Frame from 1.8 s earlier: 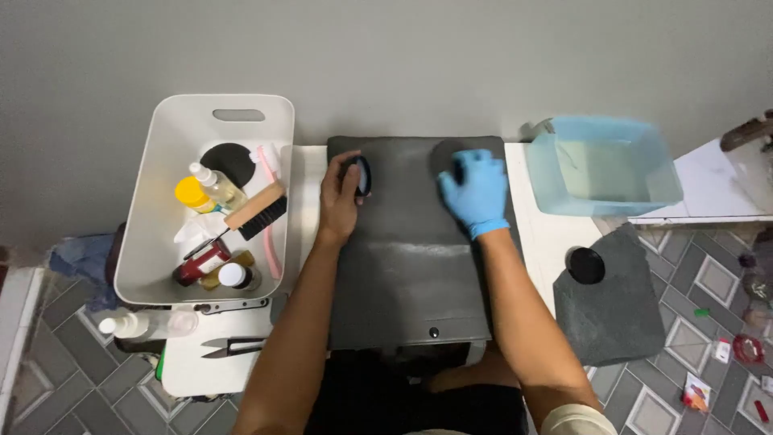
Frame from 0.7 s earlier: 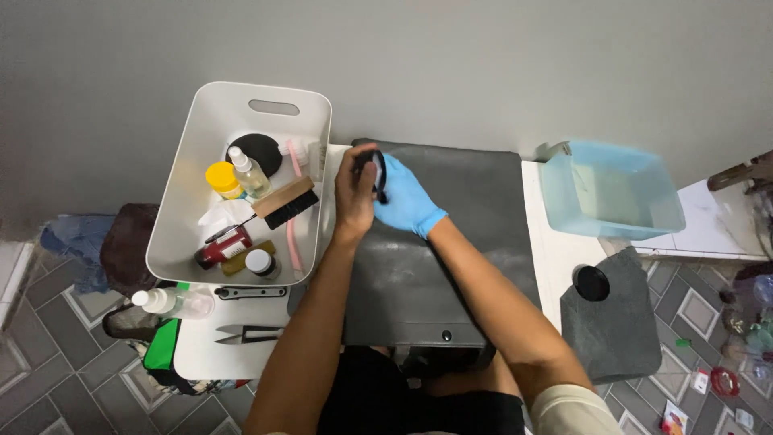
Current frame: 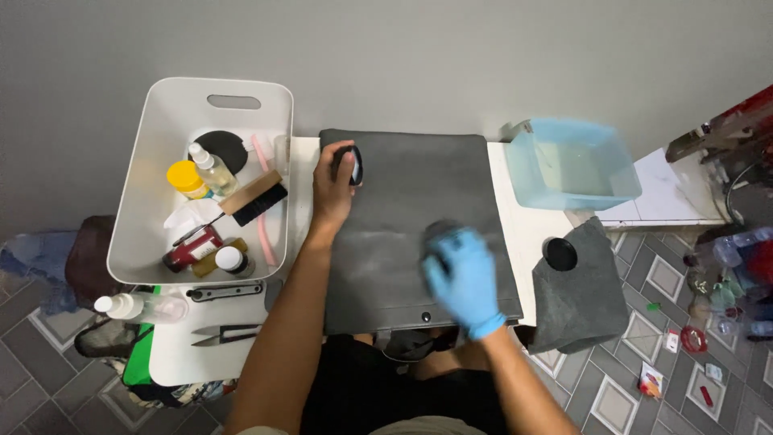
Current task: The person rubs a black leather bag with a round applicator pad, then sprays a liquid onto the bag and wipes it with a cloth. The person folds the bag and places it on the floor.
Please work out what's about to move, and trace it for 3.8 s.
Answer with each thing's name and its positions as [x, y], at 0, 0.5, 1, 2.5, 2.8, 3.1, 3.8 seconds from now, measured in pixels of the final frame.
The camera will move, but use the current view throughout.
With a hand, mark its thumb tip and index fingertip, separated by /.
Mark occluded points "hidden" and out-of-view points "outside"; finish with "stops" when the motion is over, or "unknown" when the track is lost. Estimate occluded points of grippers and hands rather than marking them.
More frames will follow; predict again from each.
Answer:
round black applicator pad: [443, 240] [406, 237] hidden [473, 248] [377, 281] [483, 276] [378, 314]
right hand: [425, 258]/[425, 248] [389, 265]/[389, 247] [334, 266]/[328, 236] [468, 267]/[465, 248] [385, 312]/[365, 294] [477, 297]/[475, 282] [380, 341]/[374, 334]

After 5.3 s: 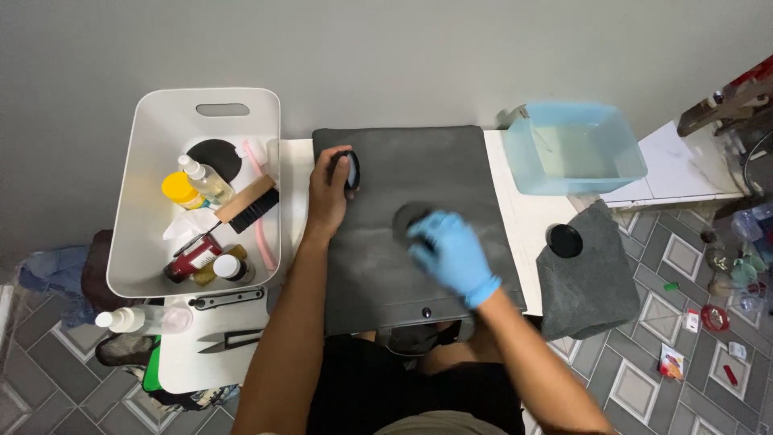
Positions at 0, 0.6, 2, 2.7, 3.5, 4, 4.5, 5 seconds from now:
round black applicator pad: [415, 225] [387, 188] [461, 153] [391, 202] [373, 205] [370, 214] [369, 215] [378, 205]
left hand: [344, 156]/[351, 152] [344, 155]/[352, 148] [347, 155]/[355, 150] [335, 153]/[345, 146] [323, 155]/[330, 142] [327, 154]/[335, 142] stops
right hand: [414, 249]/[414, 237] [377, 210]/[387, 195] [449, 169]/[454, 158] [365, 226]/[364, 189] [361, 228]/[362, 212] [365, 228]/[368, 218] [364, 226]/[358, 220] [373, 214]/[369, 208]

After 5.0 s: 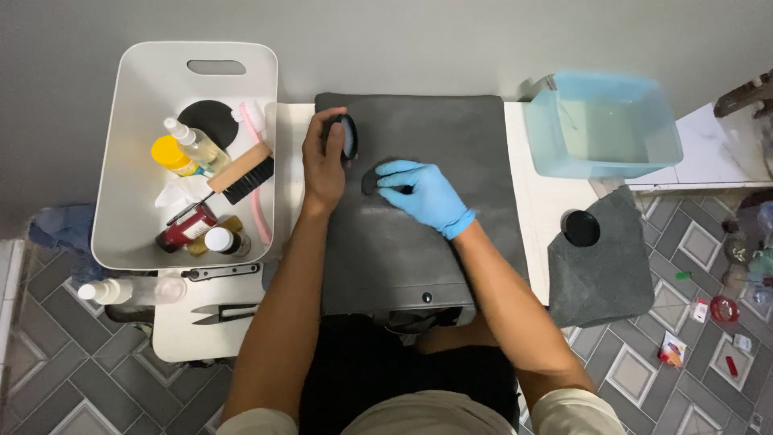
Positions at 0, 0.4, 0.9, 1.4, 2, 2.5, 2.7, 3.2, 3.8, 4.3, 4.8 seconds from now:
round black applicator pad: [384, 181] [423, 149] [476, 129] [329, 178] [364, 221] [485, 254] [413, 274] [379, 227] [455, 249] [429, 227] [420, 130]
small black polish jar: [343, 137] [346, 140] [344, 137] [361, 150] [354, 147] [362, 158] [357, 156] [357, 159] [359, 158] [361, 160] [359, 150]
left hand: [332, 124]/[345, 113] [333, 125]/[344, 116] [334, 120]/[343, 109] [368, 145]/[373, 121] [356, 139]/[365, 123] [361, 146]/[372, 138] [350, 144]/[368, 136] [352, 149]/[369, 141] [353, 146]/[371, 138] [359, 146]/[373, 139] [359, 132]/[369, 132]
right hand: [379, 191]/[375, 184] [413, 172]/[420, 142] [458, 145]/[477, 121] [343, 212]/[332, 192] [358, 242]/[352, 215] [472, 270]/[483, 252] [400, 301]/[402, 279] [380, 250]/[371, 225] [448, 282]/[456, 226] [432, 257]/[422, 231] [394, 145]/[411, 118]

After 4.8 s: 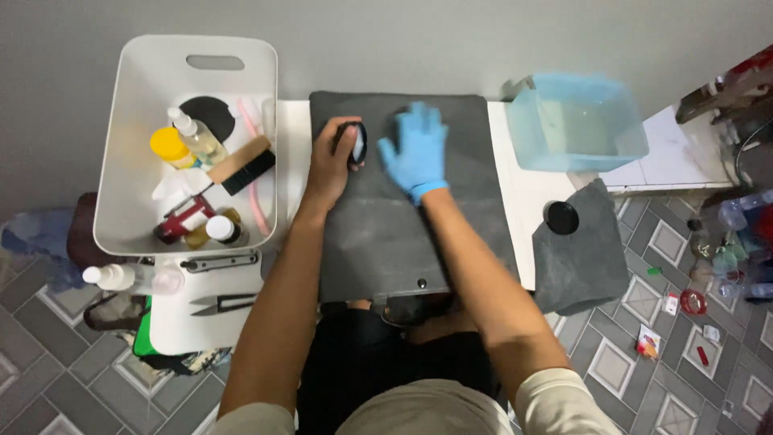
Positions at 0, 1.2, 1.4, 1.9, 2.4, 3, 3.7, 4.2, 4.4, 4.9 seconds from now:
round black applicator pad: [408, 128] hidden hidden [473, 202] [368, 126] [483, 204] [445, 148] [447, 157] [449, 161] [452, 170]
small black polish jar: [353, 143] [346, 144] [343, 142] [352, 145] [349, 145] [350, 143] [347, 142] [327, 130] [335, 131] [351, 141]
left hand: [353, 124]/[362, 125] [344, 124]/[352, 123] [339, 121]/[349, 121] [358, 127]/[362, 125] [354, 128]/[358, 125] [354, 126]/[358, 125] [345, 124]/[351, 120] [317, 119]/[322, 100] [326, 117]/[335, 106] [341, 123]/[353, 116]
right hand: [384, 142]/[399, 116] [330, 235]/[336, 198] [332, 260]/[322, 231] [464, 216]/[466, 195] [361, 148]/[356, 125] [464, 212]/[478, 192] [436, 152]/[433, 133] [328, 207]/[321, 181] [358, 284]/[336, 267] [443, 183]/[442, 161]

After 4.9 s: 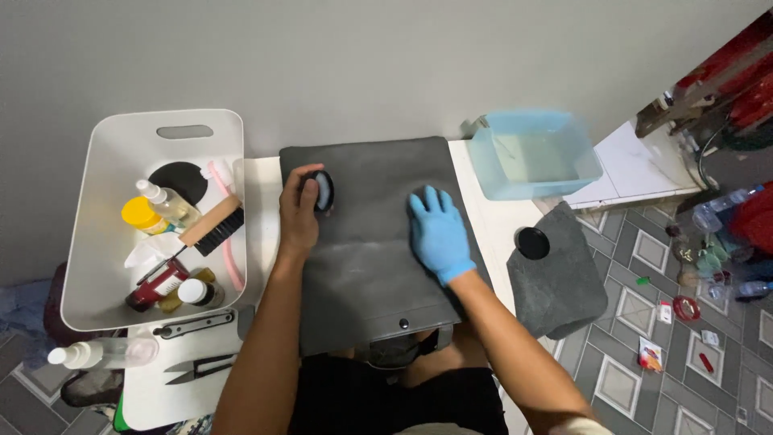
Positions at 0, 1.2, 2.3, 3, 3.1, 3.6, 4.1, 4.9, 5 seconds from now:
round black applicator pad: [422, 207] [361, 182] stops
small black polish jar: [319, 191] [319, 186] [321, 187] [332, 185] [334, 186] [336, 184] stops
black jar lid: [531, 243] [531, 243] [511, 221] [344, 181] [350, 184] stops
left hand: [306, 176]/[319, 168] [308, 170]/[323, 166] [313, 170]/[328, 167] [334, 184]/[332, 163] [328, 181]/[334, 162] [335, 184]/[335, 155] [341, 192]/[336, 160] [347, 197]/[342, 165] [348, 199]/[344, 166]
right hand: [414, 220]/[411, 199] [355, 206]/[357, 193] [488, 221]/[508, 195] [332, 207]/[348, 189] [338, 204]/[348, 175] [346, 206]/[351, 162] [349, 208]/[352, 162] stops

